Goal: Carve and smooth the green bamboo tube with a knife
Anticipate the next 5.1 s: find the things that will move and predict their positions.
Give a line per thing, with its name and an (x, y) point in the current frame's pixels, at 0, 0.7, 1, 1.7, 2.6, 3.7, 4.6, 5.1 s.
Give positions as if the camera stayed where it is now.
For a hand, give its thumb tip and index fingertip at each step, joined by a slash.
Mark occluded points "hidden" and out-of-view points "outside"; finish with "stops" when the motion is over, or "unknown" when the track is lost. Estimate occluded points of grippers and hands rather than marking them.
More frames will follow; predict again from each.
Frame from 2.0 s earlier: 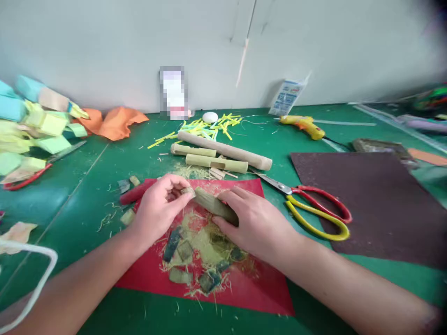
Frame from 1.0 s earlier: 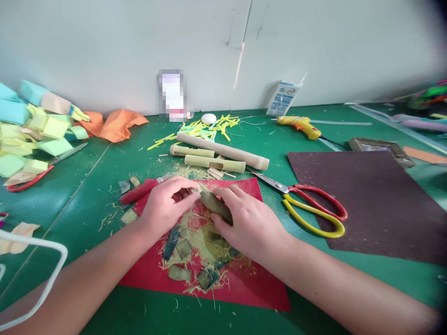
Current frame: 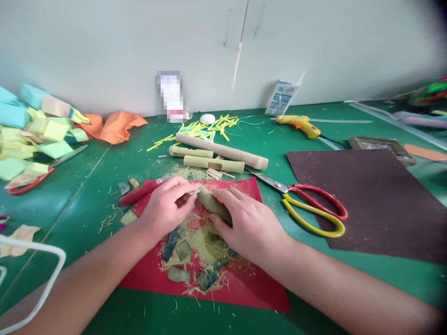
small sandpaper piece: (195, 191) (196, 193) (199, 191) (206, 197) (196, 188) (193, 186) (203, 200) hidden
left hand: (194, 196)/(202, 186) (198, 196)/(202, 189) (198, 196)/(203, 196) (199, 197)/(204, 199) (199, 195)/(201, 201) (195, 192)/(198, 195) (198, 194)/(198, 200) (198, 194)/(198, 202)
right hand: (216, 214)/(213, 199) (216, 213)/(216, 205) (216, 212)/(215, 205) (216, 212)/(216, 205) (214, 213)/(214, 205) (222, 218)/(225, 215) (218, 218)/(221, 215) (217, 220)/(219, 216)

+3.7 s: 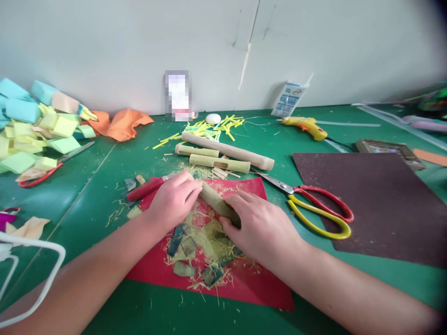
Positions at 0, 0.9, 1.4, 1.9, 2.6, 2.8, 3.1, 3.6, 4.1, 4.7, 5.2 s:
small sandpaper piece: (200, 184) (210, 198) hidden hidden hidden (199, 183) (197, 183) (195, 184) (200, 185) (211, 200) (210, 199)
left hand: (202, 190)/(205, 194) (205, 192)/(205, 199) (205, 192)/(204, 200) (206, 195)/(205, 203) (209, 200)/(208, 208) (206, 197)/(205, 204) (201, 188)/(200, 196) (195, 183)/(199, 185) (201, 189)/(204, 192) (205, 194)/(206, 200) (204, 191)/(204, 198)

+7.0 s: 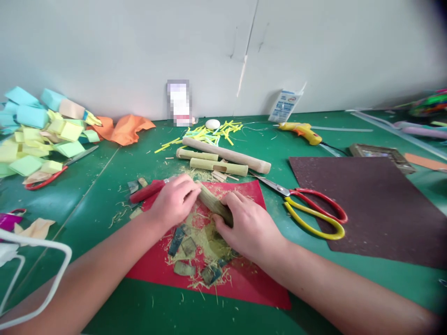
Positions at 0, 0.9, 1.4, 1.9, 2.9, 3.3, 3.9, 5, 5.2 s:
small sandpaper piece: (198, 187) (207, 202) hidden hidden (193, 186) (203, 198) (193, 187) (204, 199) (196, 188)
left hand: (200, 191)/(204, 194) (201, 195)/(205, 198) (205, 202)/(207, 206) (206, 202)/(208, 207) (197, 194)/(202, 196) (198, 194)/(201, 195) (197, 192)/(200, 194) (201, 195)/(203, 199) (202, 197)/(204, 201)

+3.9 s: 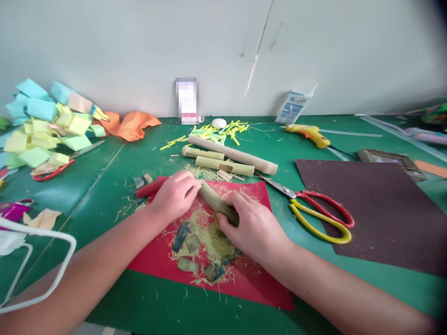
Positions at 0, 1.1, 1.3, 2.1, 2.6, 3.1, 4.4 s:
green bamboo tube: (217, 203) (218, 205) (218, 203) (217, 204) (220, 203) (222, 203) (245, 184)
small sandpaper piece: (199, 184) (210, 197) (202, 185) (198, 184) (196, 181) (207, 187) hidden
left hand: (203, 190)/(206, 192) (207, 193)/(209, 197) (208, 195)/(210, 199) (200, 188)/(202, 191) (195, 181)/(200, 178) (207, 189)/(211, 190) (225, 208)/(221, 184)
right hand: (223, 215)/(230, 214) (224, 214)/(230, 215) (223, 213)/(229, 215) (224, 216)/(230, 217) (229, 212)/(230, 211) (226, 210)/(228, 210) (239, 186)/(237, 174)

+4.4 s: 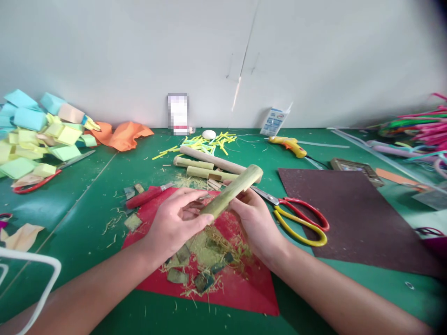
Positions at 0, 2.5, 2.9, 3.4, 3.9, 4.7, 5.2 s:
green bamboo tube: (231, 193) (197, 198) (208, 201) (209, 207) (211, 211) stops
small sandpaper piece: hidden hidden hidden (190, 191) (200, 196) (198, 195) (197, 194)
left hand: (212, 216)/(209, 193) (185, 199)/(189, 184) (185, 200)/(194, 185) (187, 193)/(194, 183) (197, 196)/(200, 197) (200, 200)/(203, 202) (197, 198)/(202, 196)
right hand: (225, 194)/(224, 183) (193, 209)/(191, 203) (220, 207)/(219, 198) (212, 219)/(217, 212) (211, 217)/(217, 215) stops

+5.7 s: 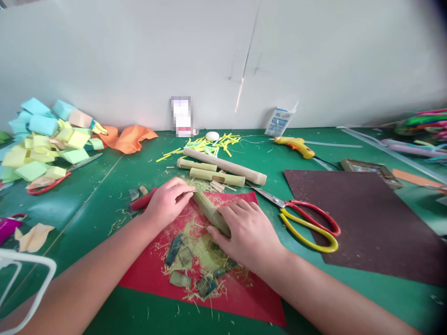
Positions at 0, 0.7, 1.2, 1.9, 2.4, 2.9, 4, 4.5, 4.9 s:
small sandpaper piece: (193, 192) (192, 190) (191, 189) (196, 194) (191, 189) (186, 183) (189, 184) (187, 184) (193, 192)
left hand: (192, 192)/(197, 189) (190, 192)/(196, 188) (190, 191)/(196, 187) (200, 201)/(201, 205) (197, 200)/(199, 204) (186, 179)/(187, 183) (190, 184)/(188, 182) (187, 185)/(187, 183) (192, 193)/(198, 192)

